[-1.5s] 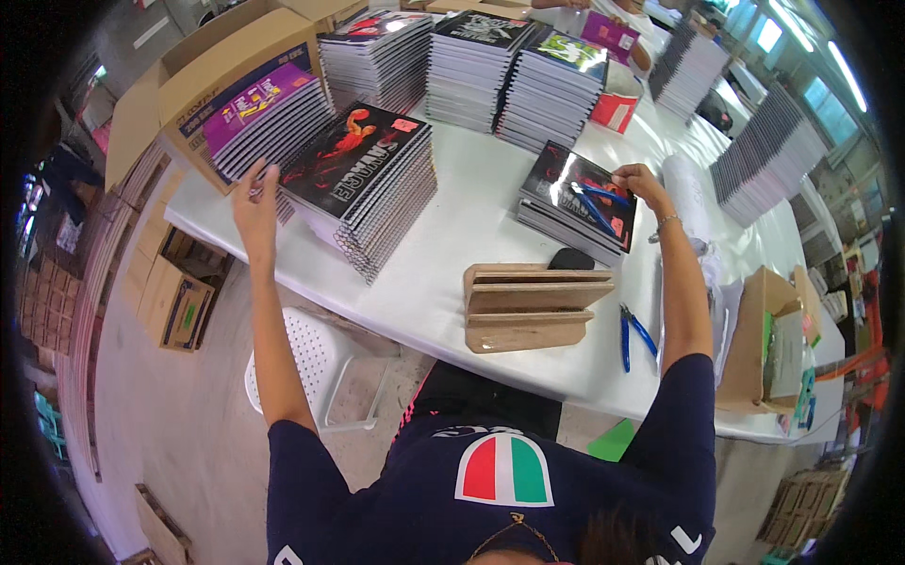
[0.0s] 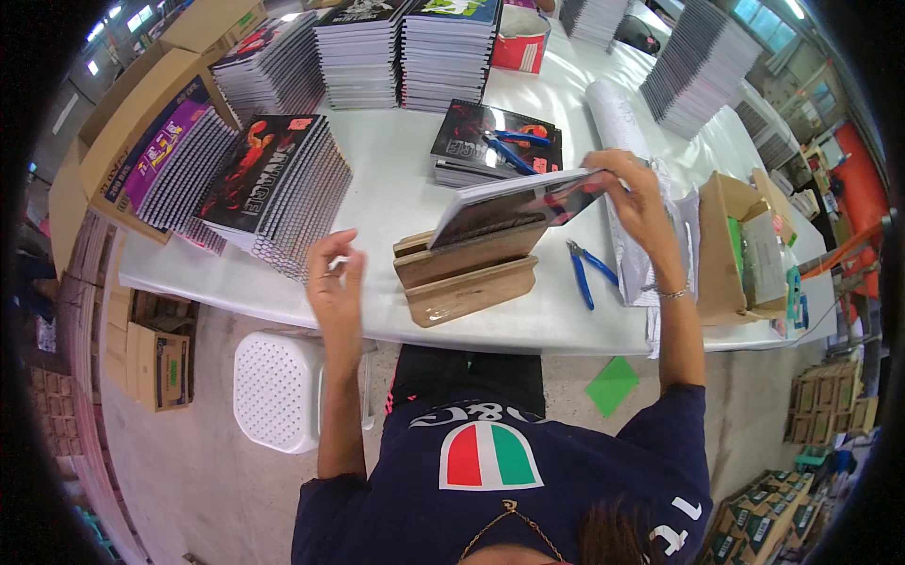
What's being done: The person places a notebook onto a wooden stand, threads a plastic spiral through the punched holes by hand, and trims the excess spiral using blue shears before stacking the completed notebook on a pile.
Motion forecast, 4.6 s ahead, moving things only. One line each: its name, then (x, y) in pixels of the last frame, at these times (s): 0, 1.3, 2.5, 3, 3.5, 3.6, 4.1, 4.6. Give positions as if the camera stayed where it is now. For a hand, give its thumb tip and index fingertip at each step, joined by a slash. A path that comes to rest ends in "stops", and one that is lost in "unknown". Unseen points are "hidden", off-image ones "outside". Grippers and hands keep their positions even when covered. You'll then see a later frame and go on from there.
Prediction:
black notebook with red cover art: (518, 206) (445, 224) (423, 244) (420, 243) (424, 229) (423, 227) (420, 227) (430, 233)
plastic spiral coil: hidden (692, 210) (542, 260) (530, 268) (558, 274) (559, 271) (558, 281) (565, 276)
slotted wooden stand: (467, 271) (467, 271) (467, 271) (467, 271) (467, 271) (467, 271) (467, 271) (416, 264)
black oval rubber pad: (502, 219) (502, 219) (502, 219) (502, 219) (502, 219) (502, 219) (517, 220) (549, 226)
left hand: (364, 255)/(350, 233) (413, 228)/(373, 186) (501, 268)/(496, 255) (498, 266)/(499, 250) (514, 262)/(514, 245) (515, 260)/(514, 245) (516, 260)/(511, 241) (500, 253)/(470, 228)
right hand: (598, 182)/(585, 165) (711, 266)/(708, 263) (534, 267)/(530, 255) (532, 273)/(526, 258) (535, 235)/(520, 215) (515, 237)/(503, 208) (509, 248)/(503, 204) (568, 252)/(557, 221)

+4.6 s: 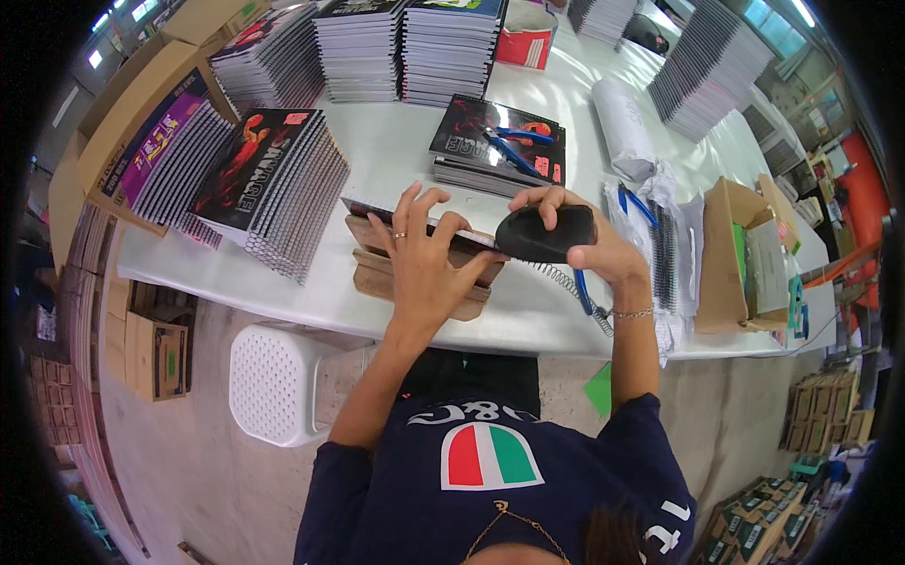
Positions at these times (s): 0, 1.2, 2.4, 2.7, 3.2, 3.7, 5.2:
plastic spiral coil: (563, 281) (536, 290) (537, 317) (532, 296) (538, 280) (523, 267) (496, 271)
slotted wooden stand: (403, 271) (429, 274) (423, 275) (434, 273) stops
black oval rubber pad: (544, 233) (502, 235) (478, 271) (481, 242) (477, 224) (488, 215) (463, 206)
left hand: (496, 255)/(466, 229) (461, 252)/(432, 221) (450, 263)/(430, 227) (443, 254)/(437, 227) (446, 244)/(431, 224) (451, 245)/(430, 224) (432, 254)/(414, 193)
right hand: (565, 259)/(555, 225) (513, 253)/(500, 231) (506, 317)/(474, 269) (501, 281)/(478, 241) (487, 246)/(475, 224) (487, 238)/(479, 217) (471, 235)/(455, 212)

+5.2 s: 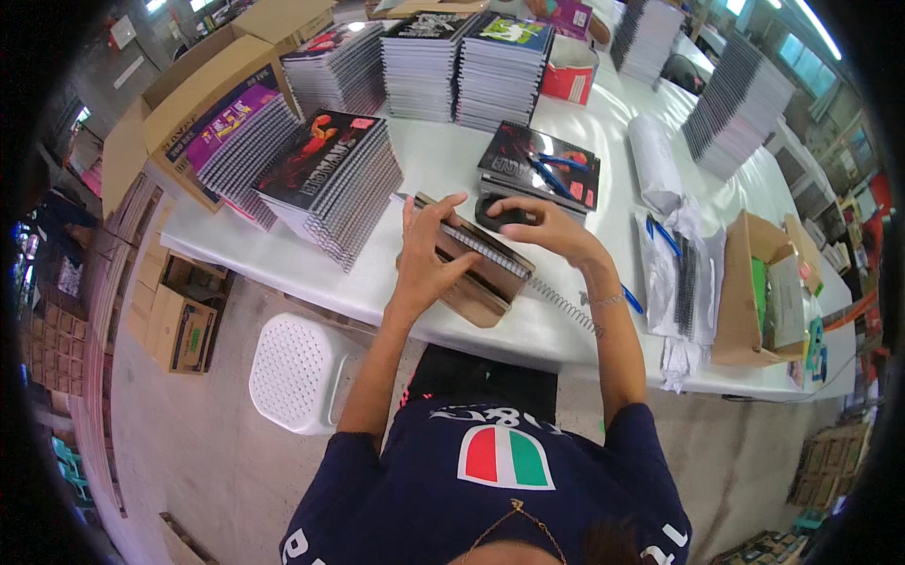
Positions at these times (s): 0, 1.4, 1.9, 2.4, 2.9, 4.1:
black notebook with red cover art: (470, 244) (469, 227) stops
plastic spiral coil: (526, 277) (507, 232) (499, 234) (504, 233) (495, 232) (484, 226)
black oval rubber pad: (502, 212) (500, 203) (471, 182) (476, 180) (466, 191) (452, 162)
left hand: (471, 256)/(461, 199) (444, 214)/(425, 171) (433, 207)/(423, 180) (436, 204)/(427, 184) (437, 207)/(428, 188) (417, 195)/(409, 166)
right hand: (507, 240)/(495, 222) (470, 211)/(489, 202) (505, 148)/(479, 185) (481, 166)/(480, 198) (472, 207)/(482, 204) (449, 163)/(475, 193)

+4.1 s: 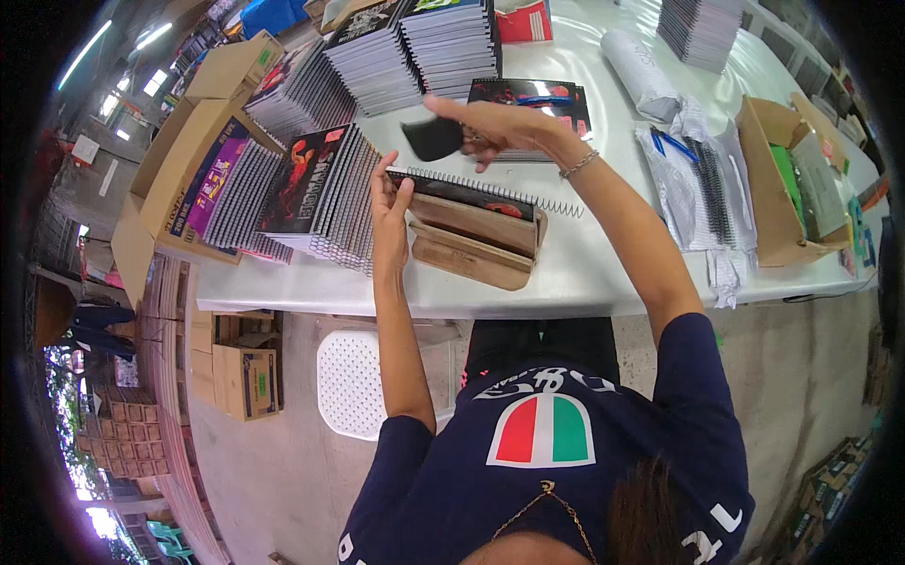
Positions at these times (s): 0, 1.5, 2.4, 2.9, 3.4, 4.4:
black notebook with red cover art: (467, 195) (501, 187) (505, 191) (494, 190) (221, 157) (312, 176)
plastic spiral coil: (488, 188) (504, 177) (509, 179) (496, 175) (205, 111) (339, 186)
slotted wooden stand: (474, 239) (516, 236) stops
black oval rubber pad: (433, 137) (486, 173) stops
blue-handled shears: hidden (630, 203) (421, 230) (556, 182) (611, 203) (602, 209)
left hand: (411, 180)/(396, 154) (444, 205)/(438, 198) (440, 221)/(441, 197) (422, 214)/(421, 195) (148, 153)/(150, 133) (298, 200)/(301, 175)
right hand: (429, 139)/(469, 159) (635, 220)/(651, 196) (448, 263)/(457, 225) (597, 214)/(603, 190) (633, 221)/(637, 199) (633, 218)/(637, 197)

